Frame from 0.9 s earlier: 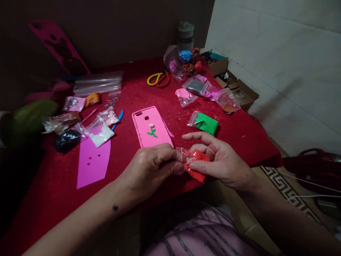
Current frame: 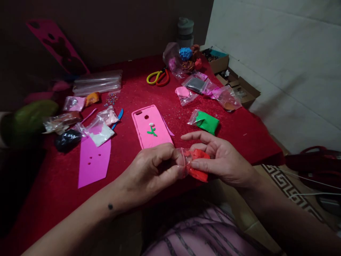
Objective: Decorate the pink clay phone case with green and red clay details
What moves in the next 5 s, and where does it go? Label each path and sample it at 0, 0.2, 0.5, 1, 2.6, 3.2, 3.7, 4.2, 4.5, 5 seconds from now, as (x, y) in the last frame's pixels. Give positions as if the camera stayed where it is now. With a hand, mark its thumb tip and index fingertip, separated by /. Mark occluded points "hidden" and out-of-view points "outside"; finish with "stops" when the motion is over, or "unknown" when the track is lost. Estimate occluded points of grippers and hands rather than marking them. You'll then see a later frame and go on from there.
small plastic bag of red clay: (196, 164) (196, 162) (196, 160) (197, 158) (197, 151) stops
tiny red clay ball: hidden hidden hidden hidden hidden (116, 195) (135, 189) (152, 186) (163, 185) (164, 187)
left hand: (183, 167)/(182, 174) (183, 166)/(182, 171) (179, 163)/(181, 166) (179, 166)/(177, 173) (122, 185)/(136, 191) (116, 181)/(126, 197) (133, 182)/(147, 186) (157, 178)/(154, 218) (158, 185)/(164, 178) (157, 196)/(164, 191)

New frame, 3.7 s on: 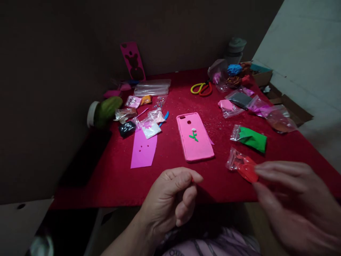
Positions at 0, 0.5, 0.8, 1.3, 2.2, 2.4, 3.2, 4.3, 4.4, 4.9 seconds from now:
tiny red clay ball: (192, 180) (208, 182) (218, 183) (218, 186) (200, 180) (197, 173) hidden hidden hidden hidden
left hand: (192, 173)/(201, 180) (209, 177)/(205, 210) (212, 183)/(215, 178) (210, 193)/(220, 190) (200, 176)/(204, 183) (200, 173)/(201, 175) (188, 165)/(193, 178) (181, 164)/(188, 181) (183, 166)/(188, 181) (187, 174)/(193, 179)
right hand: (254, 183)/(254, 174) (218, 191)/(210, 183) (225, 185)/(220, 186) (219, 185)/(219, 194) (215, 183)/(215, 190) (214, 183)/(212, 187) (211, 182)/(208, 185) stops

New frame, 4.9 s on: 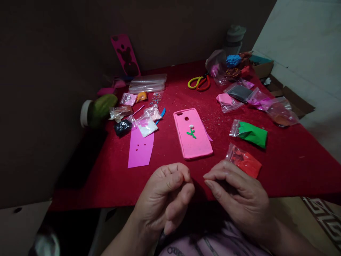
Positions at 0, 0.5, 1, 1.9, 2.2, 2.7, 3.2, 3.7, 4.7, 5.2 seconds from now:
tiny red clay ball: hidden hidden (176, 185) hidden hidden (139, 147) (143, 149) (146, 151) stops
left hand: (183, 174)/(190, 179) (184, 175)/(184, 176) (181, 178)/(185, 178) (130, 172)/(131, 172) (127, 159)/(128, 166) (138, 147)/(139, 149) (142, 147)/(142, 148) (133, 143)/(136, 144) (210, 189)/(220, 186) (212, 178)/(218, 183)
right hand: (209, 181)/(206, 184) (209, 181)/(206, 183) (209, 181)/(205, 183) (210, 181)/(206, 185) (209, 181)/(205, 185) (208, 181)/(205, 184) (208, 179)/(204, 183) (208, 180)/(203, 182) (218, 185)/(217, 198) (238, 167)/(245, 148)

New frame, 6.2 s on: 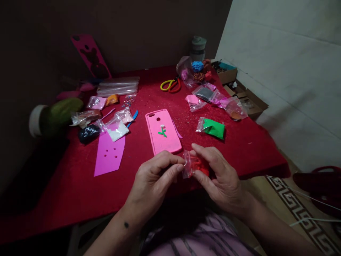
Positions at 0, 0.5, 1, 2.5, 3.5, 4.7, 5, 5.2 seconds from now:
left hand: (182, 164)/(186, 168) (185, 167)/(190, 171) (185, 168)/(189, 174) (167, 162)/(165, 173) (160, 166)/(162, 171) (155, 164)/(161, 170) (158, 161)/(162, 161) (160, 164)/(164, 161)
right hand: (195, 168)/(192, 146) (195, 172)/(190, 172) (194, 174)/(186, 173) (199, 169)/(195, 168) (199, 170)/(195, 168) (200, 170)/(198, 164) stops

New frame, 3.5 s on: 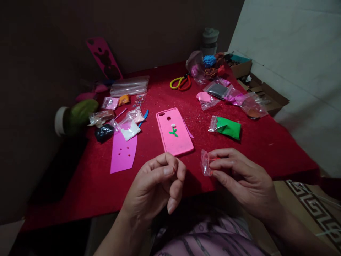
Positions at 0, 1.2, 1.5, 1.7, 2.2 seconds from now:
left hand: (174, 168)/(177, 173) (169, 165)/(175, 171) (172, 162)/(176, 161) (174, 165)/(177, 162) (170, 162)/(174, 168)

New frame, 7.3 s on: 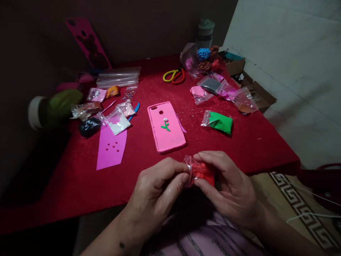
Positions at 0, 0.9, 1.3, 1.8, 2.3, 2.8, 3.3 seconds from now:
small plastic bag of red clay: (199, 171) (201, 170) (203, 170) (205, 170) (206, 170) (204, 170) (202, 169)
left hand: (186, 175)/(193, 180) (188, 173)/(194, 169) (190, 171)/(193, 173) (189, 171)/(193, 170) (190, 174)/(191, 178) (181, 171)/(183, 177) (180, 173)/(185, 175)
right hand: (200, 179)/(199, 157) (196, 169)/(194, 166) (198, 170)/(197, 169) (196, 170)/(198, 167) (195, 169)/(200, 166) (195, 165)/(201, 164) (193, 166)/(197, 159)

